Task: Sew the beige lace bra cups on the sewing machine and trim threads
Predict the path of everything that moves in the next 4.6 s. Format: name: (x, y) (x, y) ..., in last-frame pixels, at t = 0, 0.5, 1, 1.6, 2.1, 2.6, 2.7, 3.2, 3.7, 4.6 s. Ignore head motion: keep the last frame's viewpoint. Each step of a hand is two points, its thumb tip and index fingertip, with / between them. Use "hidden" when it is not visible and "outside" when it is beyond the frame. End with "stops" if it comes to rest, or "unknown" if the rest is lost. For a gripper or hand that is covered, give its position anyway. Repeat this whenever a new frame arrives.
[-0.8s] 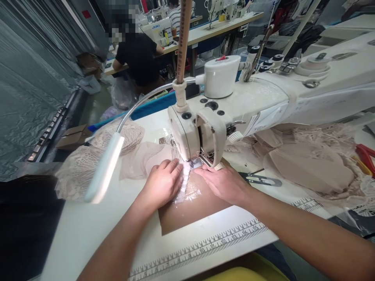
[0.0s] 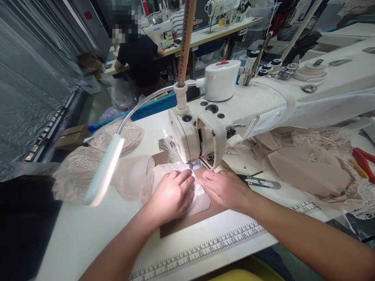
beige lace bra cup: (179, 183) (177, 181) (174, 178) (167, 172) (165, 170) (185, 213) (185, 219) (181, 213) (186, 225) (190, 244)
dark metal thread snips: (258, 182) (258, 182) (258, 182) (258, 182) (258, 182) (242, 181) (244, 182) (243, 177) (200, 190) (194, 196)
left hand: (192, 192)/(195, 178) (192, 190)/(194, 178) (186, 186)/(193, 177) (178, 177)/(187, 169) (181, 178)/(182, 165) (188, 233)/(198, 217) (182, 217)/(186, 194) (172, 191)/(170, 187) (183, 197)/(187, 194) (190, 207)/(173, 212)
right hand: (205, 183)/(198, 183) (211, 189)/(203, 190) (209, 186)/(200, 186) (204, 179)/(195, 177) (204, 180)/(193, 175) (247, 184)/(232, 178) (253, 185)/(239, 178) (258, 179)/(239, 172) (202, 193)/(189, 184) (189, 202)/(189, 201)

